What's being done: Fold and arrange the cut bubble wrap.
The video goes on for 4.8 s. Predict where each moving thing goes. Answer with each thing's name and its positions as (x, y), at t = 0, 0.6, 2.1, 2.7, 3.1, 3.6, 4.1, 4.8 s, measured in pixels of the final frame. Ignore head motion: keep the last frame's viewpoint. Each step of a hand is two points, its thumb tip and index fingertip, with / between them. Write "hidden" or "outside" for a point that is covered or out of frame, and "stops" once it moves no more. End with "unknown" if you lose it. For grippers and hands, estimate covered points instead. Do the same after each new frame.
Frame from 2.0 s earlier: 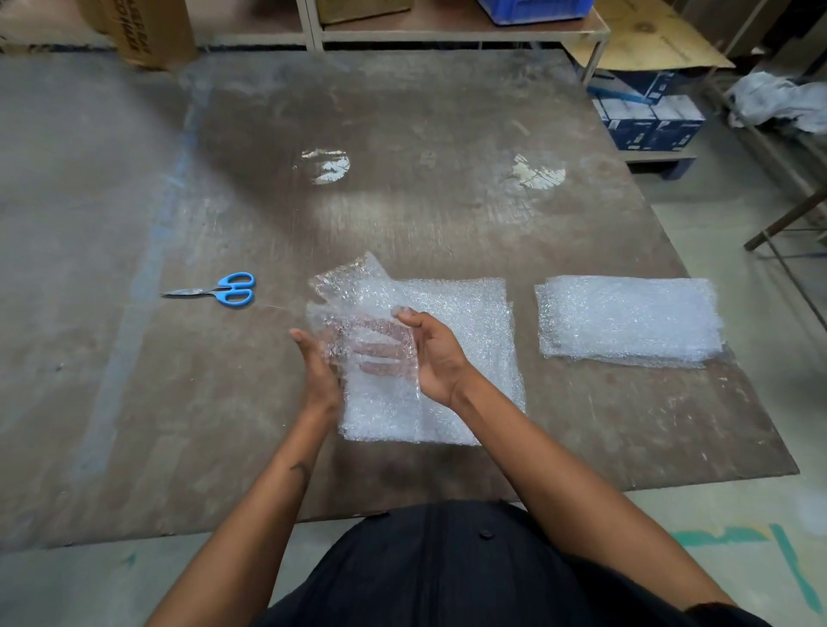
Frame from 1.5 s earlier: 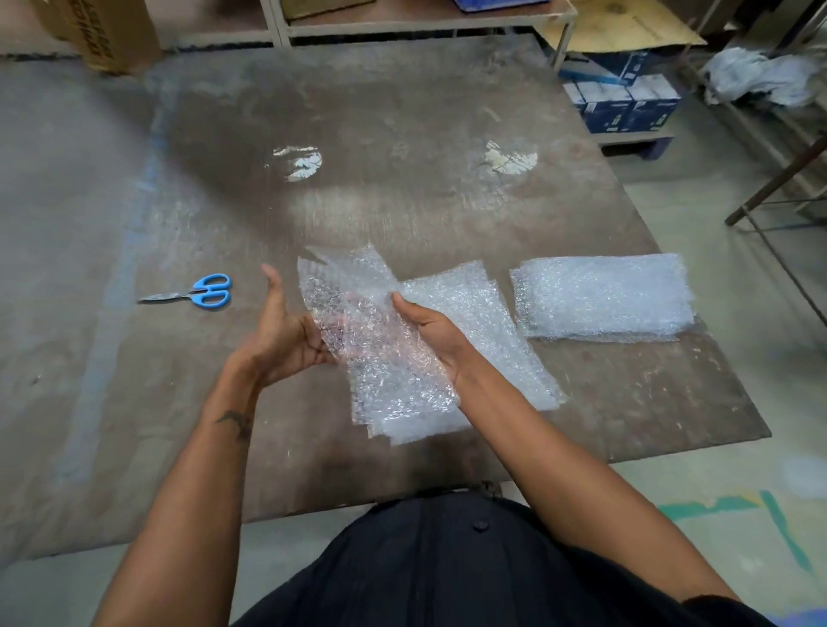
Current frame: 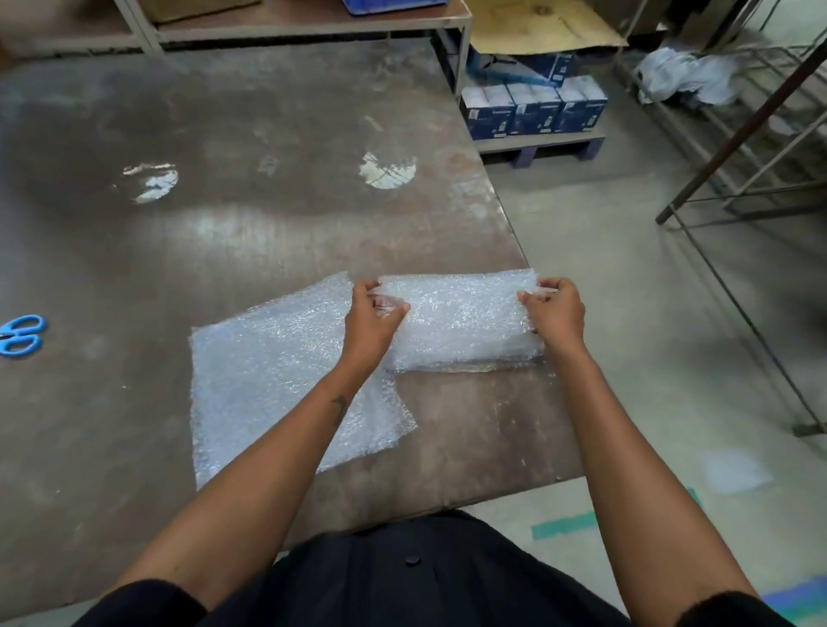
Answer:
clear bubble wrap sheet: (282, 375) (282, 375) (213, 415) (209, 414) (210, 412) (209, 416) (188, 426) (188, 428)
left hand: (408, 304)/(379, 283) (434, 335)/(419, 292) (296, 406)/(283, 395) (283, 330)/(278, 332) (275, 339)/(278, 342) (253, 369)/(248, 366) (235, 367)/(231, 382) (231, 374)/(248, 380)
right hand: (522, 293)/(541, 286) (470, 315)/(482, 285) (294, 350)/(309, 341) (286, 363)/(290, 356) (284, 343)/(297, 342) (276, 354)/(274, 333) (239, 383)/(248, 361) (234, 388)/(233, 364)

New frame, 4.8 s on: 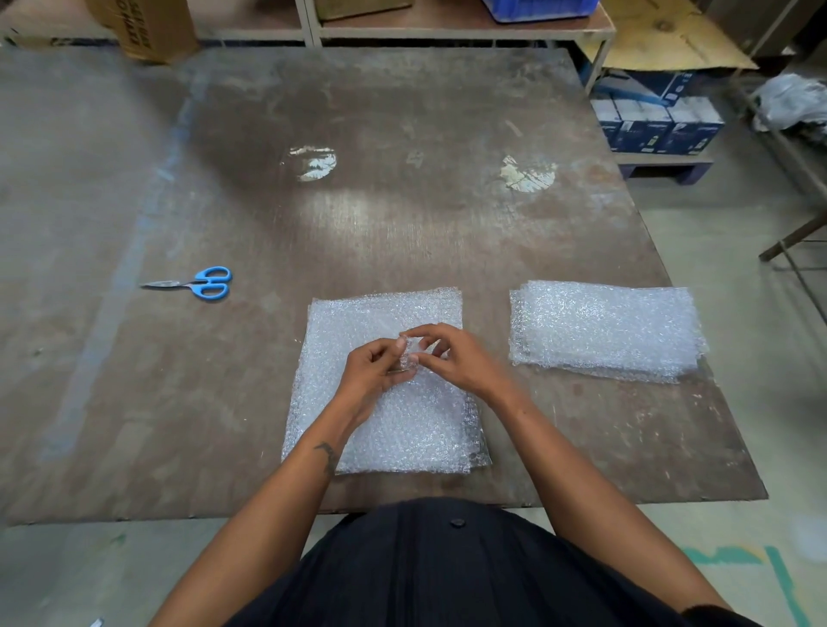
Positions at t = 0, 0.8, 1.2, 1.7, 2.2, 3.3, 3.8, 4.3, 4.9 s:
left hand: (405, 344)/(410, 352) (400, 345)/(406, 352) (398, 341)/(394, 348) (395, 344)/(389, 350) (394, 337)/(397, 347) (398, 354)/(396, 359) (402, 355)/(398, 365) (409, 358)/(412, 368) (405, 355)/(397, 349)
right hand: (411, 356)/(407, 335) (412, 355)/(410, 333) (400, 365)/(405, 351) (401, 359)/(399, 348) (405, 346)/(413, 345) (405, 358)/(408, 344) (414, 353)/(417, 358) (409, 351)/(410, 342) (413, 339)/(417, 338)

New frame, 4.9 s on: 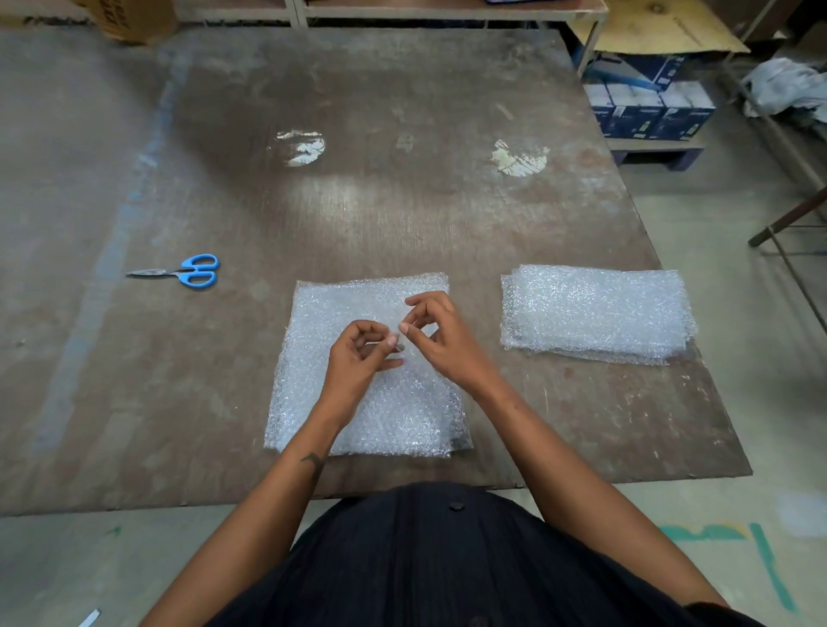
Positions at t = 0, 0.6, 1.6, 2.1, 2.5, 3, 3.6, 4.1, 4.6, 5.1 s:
clear bubble wrap sheet: (367, 367) (370, 370) (369, 351) (367, 351) (379, 363) (378, 367) (367, 366) (342, 379) stops
stack of flat bubble wrap sheets: (372, 374) (372, 374) (372, 357) (369, 357) (381, 369) stops
left hand: (396, 340)/(388, 334) (383, 320)/(384, 323) (410, 355)/(407, 356) (422, 344)/(408, 344) (395, 369)/(391, 351) (379, 346)/(374, 365) (370, 369)/(368, 359) (342, 348)/(337, 351) (314, 350)/(297, 353) (305, 358)/(247, 353)
right hand: (403, 323)/(408, 323) (393, 355)/(414, 321) (405, 341)/(410, 335) (401, 373)/(420, 350) (459, 369)/(451, 363) (434, 369)/(416, 356) (367, 334)/(384, 281) (342, 318)/(342, 299) (340, 365)/(356, 324) (341, 352)/(354, 350)

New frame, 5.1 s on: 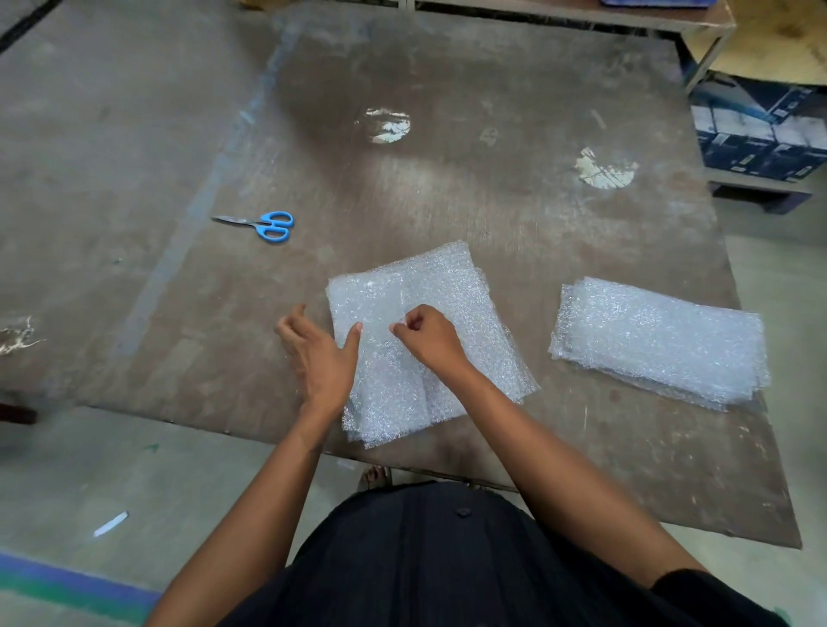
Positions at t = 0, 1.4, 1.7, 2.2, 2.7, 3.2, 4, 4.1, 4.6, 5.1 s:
clear bubble wrap sheet: (385, 353) (448, 314) (534, 309) (661, 333) stops
clear bubble wrap sheet: (474, 330) (474, 330) (474, 330) (474, 330) (474, 330) (474, 330) (427, 346) (423, 345) (424, 369) (440, 410)
left hand: (359, 324)/(307, 308) (434, 280)/(429, 275) (495, 296)/(472, 274) (608, 314)/(618, 284) (629, 333)/(629, 296) (531, 316)/(521, 288) (405, 308)/(396, 291) (404, 313)/(393, 300) (375, 334)/(375, 328) (382, 426)/(375, 420)
right hand: (392, 325)/(404, 327) (458, 350)/(468, 344) (594, 331)/(597, 331) (748, 332)/(773, 326) (666, 323)/(684, 300) (616, 321)/(619, 297) (447, 313)/(449, 266) (437, 314)/(431, 276) (473, 335)/(463, 325) (495, 397)/(462, 373)

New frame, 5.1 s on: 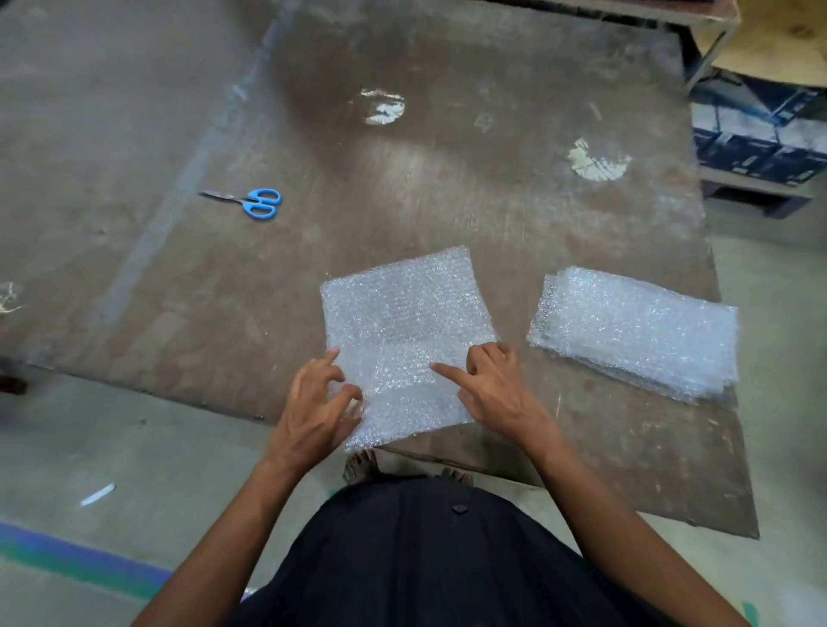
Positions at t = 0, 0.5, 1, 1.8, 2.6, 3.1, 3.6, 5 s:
clear bubble wrap sheet: (408, 388) (416, 404) (423, 406) (425, 358) (510, 315) (653, 324) (655, 329) (642, 327)
clear bubble wrap sheet: (403, 306) (403, 306) (403, 306) (403, 306) (403, 306) (403, 306) (403, 306) (444, 281)
left hand: (357, 404)/(350, 398) (364, 441)/(350, 411) (397, 394)/(375, 368) (376, 370)/(377, 326) (441, 266)/(437, 274) (589, 269)/(569, 258) (626, 321)/(628, 283) (451, 359)/(448, 346)
right hand: (471, 381)/(438, 356) (471, 402)/(464, 380) (449, 370)/(463, 356) (470, 358)/(479, 349) (588, 326)/(580, 329) (741, 325)/(766, 320) (637, 312)/(655, 291) (478, 317)/(488, 316)

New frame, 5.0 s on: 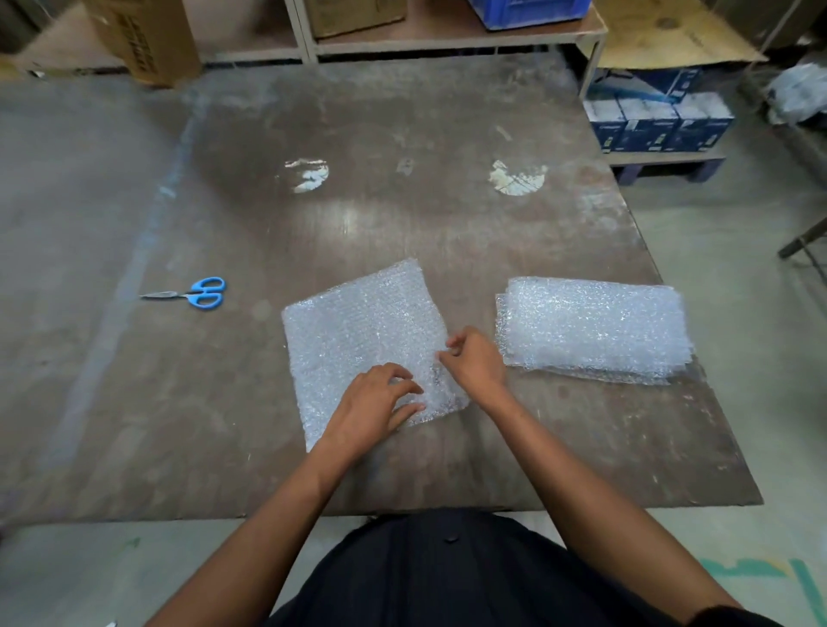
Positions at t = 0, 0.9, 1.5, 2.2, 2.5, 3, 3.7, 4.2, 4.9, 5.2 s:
clear bubble wrap sheet: (371, 346) (396, 356) (401, 350) (386, 317) (393, 324) (388, 324) (390, 322) (388, 307) (407, 285) (429, 294)
stack of flat bubble wrap sheets: (373, 353) (396, 365) (399, 366) (372, 379) stops
left hand: (422, 403)/(417, 390) (363, 389)/(356, 368) (371, 385)/(349, 359) (329, 292)/(317, 296) (338, 303)/(316, 298) (340, 314)/(328, 284) (350, 355)/(348, 344) (342, 311)/(326, 298) (345, 251)/(338, 275) (373, 263)/(366, 264)
right hand: (440, 354)/(449, 350) (417, 306)/(424, 306) (421, 277)/(423, 276) (438, 308)/(442, 319) (449, 304)/(454, 330) (432, 309)/(441, 277) (442, 354)/(442, 328) (455, 288)/(454, 297) (478, 253)/(478, 268) (497, 286)/(503, 294)

